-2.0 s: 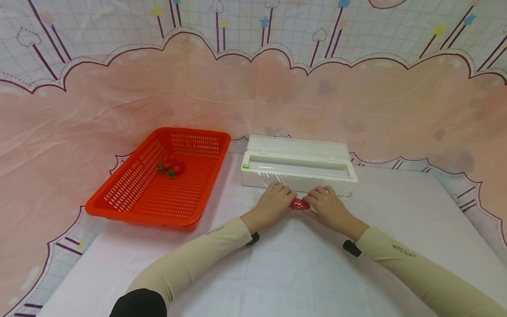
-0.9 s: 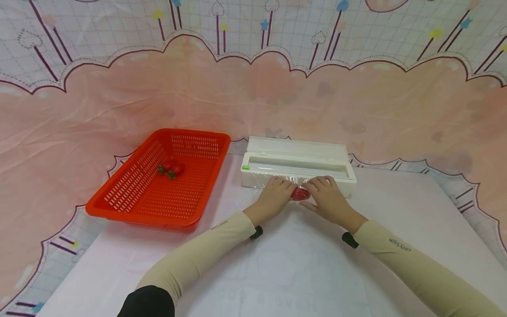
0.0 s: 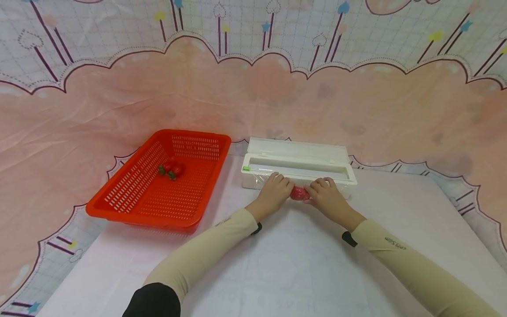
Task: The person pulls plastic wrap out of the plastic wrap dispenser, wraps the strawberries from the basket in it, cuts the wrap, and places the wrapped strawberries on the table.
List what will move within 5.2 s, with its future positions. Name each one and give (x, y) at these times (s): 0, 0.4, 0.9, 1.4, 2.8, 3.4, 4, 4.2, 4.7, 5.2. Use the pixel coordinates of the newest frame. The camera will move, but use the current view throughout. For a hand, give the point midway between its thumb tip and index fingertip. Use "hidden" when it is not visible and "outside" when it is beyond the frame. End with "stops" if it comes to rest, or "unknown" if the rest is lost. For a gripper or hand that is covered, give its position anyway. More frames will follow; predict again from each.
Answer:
red strawberry: (299, 194) (297, 197) (295, 201) stops
clear plastic wrap sheet: (299, 183) (298, 186) (297, 190) (297, 192) (291, 195) (266, 197) stops
left hand: (284, 189) (282, 190) (280, 196) (278, 199) (248, 178) (245, 171) stops
right hand: (299, 196) (300, 199) (300, 201) (300, 203) (296, 199) (256, 179) (246, 177) (247, 177) stops

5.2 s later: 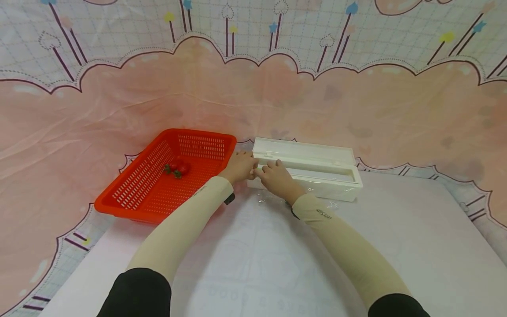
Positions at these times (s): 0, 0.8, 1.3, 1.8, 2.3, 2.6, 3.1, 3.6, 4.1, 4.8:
right hand: (254, 175) (264, 171) (272, 171) (278, 170) (296, 172) (306, 173) (323, 177) (325, 176) (327, 177) (352, 182)

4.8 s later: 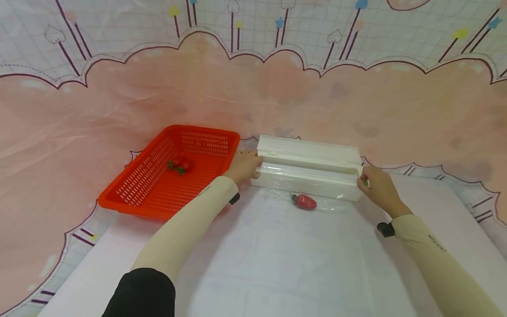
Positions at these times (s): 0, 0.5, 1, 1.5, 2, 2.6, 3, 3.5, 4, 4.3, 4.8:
red strawberry: (305, 202) (305, 202) (305, 202) (308, 203) (307, 203) (305, 208) (304, 224) (303, 241) (304, 237) (304, 234) (304, 232)
clear plastic wrap sheet: (306, 192) (306, 192) (306, 192) (309, 194) (309, 194) (307, 198) (307, 208) (303, 229) stops
left hand: (255, 172) (254, 170) (286, 179) (296, 198) (297, 197) (296, 204) (294, 223) (292, 239) (293, 233) (292, 231) (290, 231)
right hand: (357, 181) (357, 180) (324, 195) (308, 204) (307, 202) (307, 206) (308, 224) (307, 242) (304, 239) (304, 236) (301, 235)

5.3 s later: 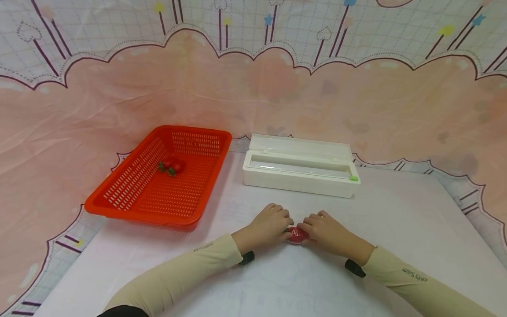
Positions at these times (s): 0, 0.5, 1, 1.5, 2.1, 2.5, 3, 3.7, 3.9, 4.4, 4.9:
red strawberry: (297, 235) (297, 233) (295, 229) (296, 229) (297, 228) (296, 228) (295, 224) (297, 223) stops
clear plastic wrap sheet: (297, 232) (297, 230) (295, 228) (296, 227) (297, 226) (296, 228) (295, 224) (297, 223) (301, 223) (302, 222) (302, 229)
right hand: (296, 237) (294, 235) (294, 232) (296, 229) (294, 230) (297, 229) (295, 225) (302, 226) (310, 226) (304, 234) (302, 231)

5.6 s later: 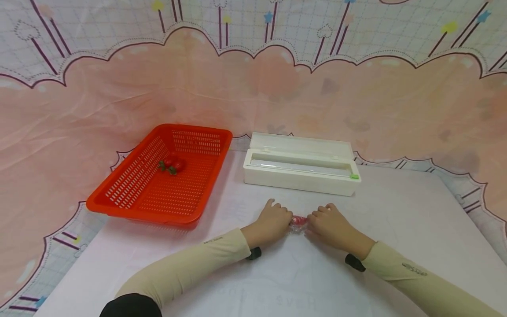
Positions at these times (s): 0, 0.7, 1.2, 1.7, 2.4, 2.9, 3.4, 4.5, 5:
red strawberry: (298, 222) (306, 214) (304, 215) (301, 216) (300, 223) (299, 220) (299, 219) (300, 217) (307, 214)
clear plastic wrap sheet: (298, 225) (298, 220) (304, 220) (302, 220) (300, 228) (299, 221) (299, 219) (300, 217) (307, 214)
left hand: (283, 223) (277, 226) (292, 232) (289, 226) (286, 220) (285, 219) (281, 218) (285, 212) (293, 213)
right hand: (304, 228) (308, 219) (306, 221) (302, 223) (293, 230) (291, 225) (300, 224) (300, 218) (311, 212)

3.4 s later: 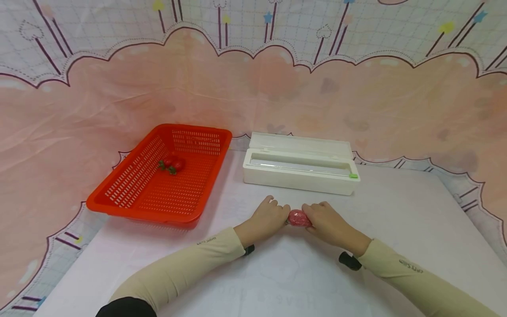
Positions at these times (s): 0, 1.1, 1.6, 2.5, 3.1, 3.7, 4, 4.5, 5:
red strawberry: (299, 218) (299, 216) (306, 213) (336, 216) (363, 210) (386, 208) (401, 204) (401, 213) (404, 214)
clear plastic wrap sheet: (299, 218) (299, 216) (306, 213) (336, 216) (363, 210) (386, 208) (401, 204) (401, 213) (404, 214)
left hand: (281, 218) (284, 212) (292, 212) (319, 216) (350, 208) (372, 207) (383, 203) (386, 220) (389, 220)
right hand: (299, 223) (300, 218) (310, 211) (341, 214) (357, 210) (386, 210) (398, 208) (397, 215) (401, 216)

